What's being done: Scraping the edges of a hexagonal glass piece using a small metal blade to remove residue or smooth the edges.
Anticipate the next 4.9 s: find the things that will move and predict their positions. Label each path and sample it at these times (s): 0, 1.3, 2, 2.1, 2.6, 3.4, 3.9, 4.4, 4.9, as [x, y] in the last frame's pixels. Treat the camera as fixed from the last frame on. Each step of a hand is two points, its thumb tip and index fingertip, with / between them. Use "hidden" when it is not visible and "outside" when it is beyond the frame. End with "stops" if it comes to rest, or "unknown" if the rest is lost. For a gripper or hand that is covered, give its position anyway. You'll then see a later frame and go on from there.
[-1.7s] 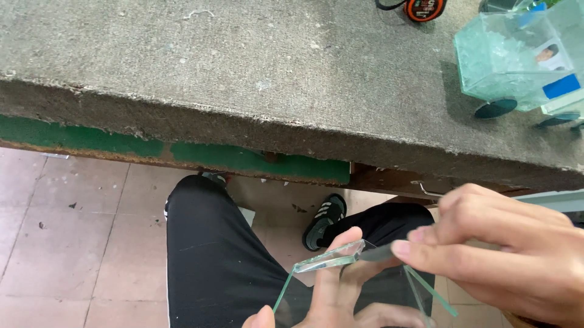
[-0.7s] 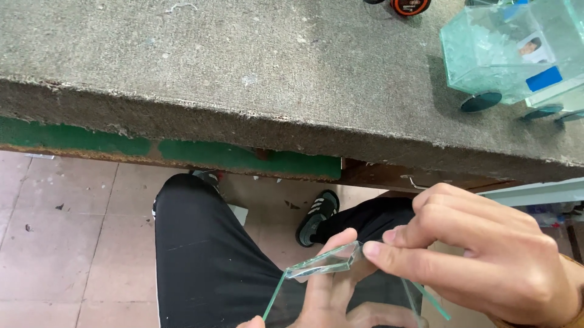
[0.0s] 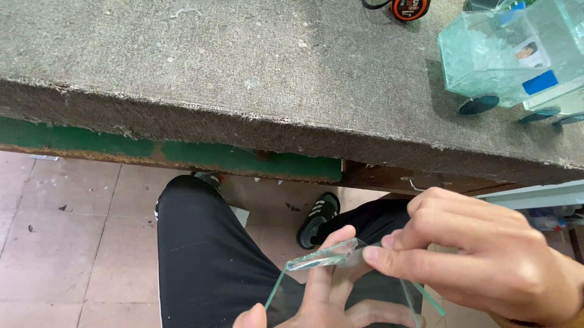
clear polygonal glass piece: [346, 307] [340, 308] [338, 307] [338, 308] [341, 310] [346, 310] [340, 313] [347, 319] [347, 314]
small metal blade: [354, 257] [364, 249] [364, 246] [363, 245] [366, 251] [373, 254] [383, 263] [383, 272] [386, 254]
left hand: [269, 295]/[351, 226] [263, 302]/[344, 228] [260, 308]/[341, 227] [261, 309]/[340, 227] [262, 294]/[352, 229] [262, 303]/[354, 234] [258, 301]/[352, 234] [257, 307]/[364, 241] [269, 307]/[358, 234]
right hand: [388, 255]/[377, 247] [400, 247]/[396, 243] [405, 247]/[393, 240] [405, 248]/[387, 239] [403, 254]/[392, 245] [417, 258]/[395, 246] [423, 281]/[398, 259] [418, 291]/[396, 273] [431, 289]/[398, 253]

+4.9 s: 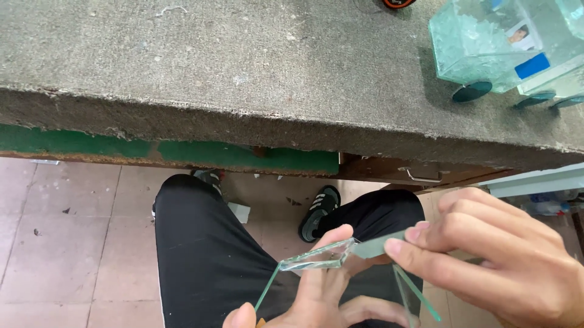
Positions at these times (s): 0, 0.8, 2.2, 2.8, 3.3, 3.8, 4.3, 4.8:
clear polygonal glass piece: [338, 307] [332, 301] [336, 298] [331, 298] [332, 300] stops
small metal blade: [377, 246] [375, 241] [328, 236] [318, 235] [320, 241] [320, 242] stops
left hand: [259, 303]/[350, 227] [258, 297]/[338, 218] [257, 256]/[341, 212] [251, 254]/[336, 209] [255, 264]/[337, 214] [264, 262]/[344, 207] [262, 272]/[343, 213] [260, 271]/[345, 214]
right hand: [421, 279]/[390, 245] [421, 248]/[394, 235] [360, 252]/[362, 246] [353, 239]/[352, 240] [352, 251]/[358, 247] [360, 258]/[352, 243] [358, 254]/[351, 246] [357, 259]/[357, 252]

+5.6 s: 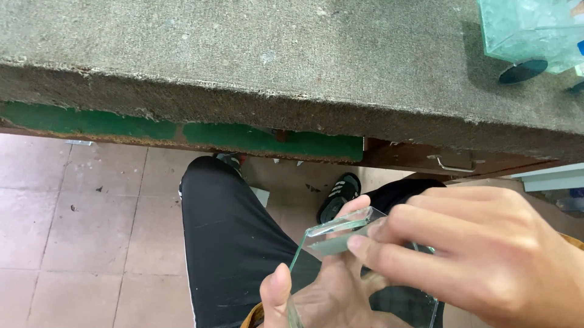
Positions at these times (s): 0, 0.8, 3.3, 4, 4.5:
clear polygonal glass piece: [361, 292] [350, 285] [343, 55] [333, 71] [333, 71]
small metal blade: [333, 245] [345, 219] hidden outside [357, 8]
left hand: [287, 251]/[368, 200] [273, 241]/[357, 195] outside outside [321, 8]/[334, 10]
right hand: [380, 263]/[377, 254] [382, 224]/[385, 228] unknown

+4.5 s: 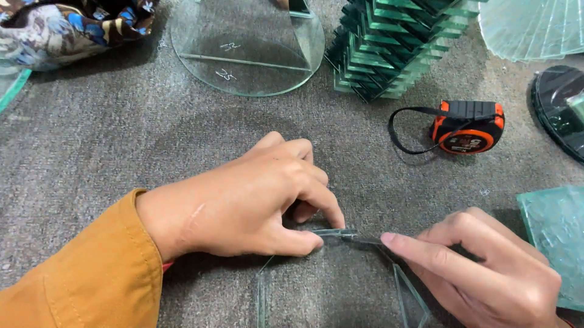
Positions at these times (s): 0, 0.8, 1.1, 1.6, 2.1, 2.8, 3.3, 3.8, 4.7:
left hand: [317, 250]/[335, 243] [292, 259]/[312, 237] stops
right hand: [401, 243]/[386, 239] [399, 243]/[383, 235] [395, 245]/[379, 238] [400, 240]/[388, 237] [399, 239]/[389, 234] [405, 247]/[390, 239] [404, 241]/[389, 234] [389, 246]/[374, 240] [387, 249]/[374, 242]

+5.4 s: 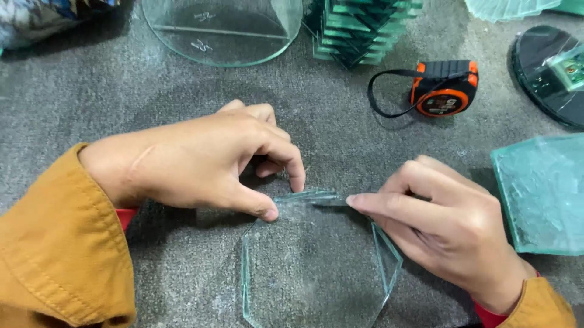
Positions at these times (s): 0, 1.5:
clear polygonal glass piece: [318, 264] [320, 237]
small metal blade: [333, 202] [420, 169]
left hand: [275, 224]/[294, 201] [306, 213]/[329, 179]
right hand: [366, 202]/[350, 199] [446, 174]/[445, 167]

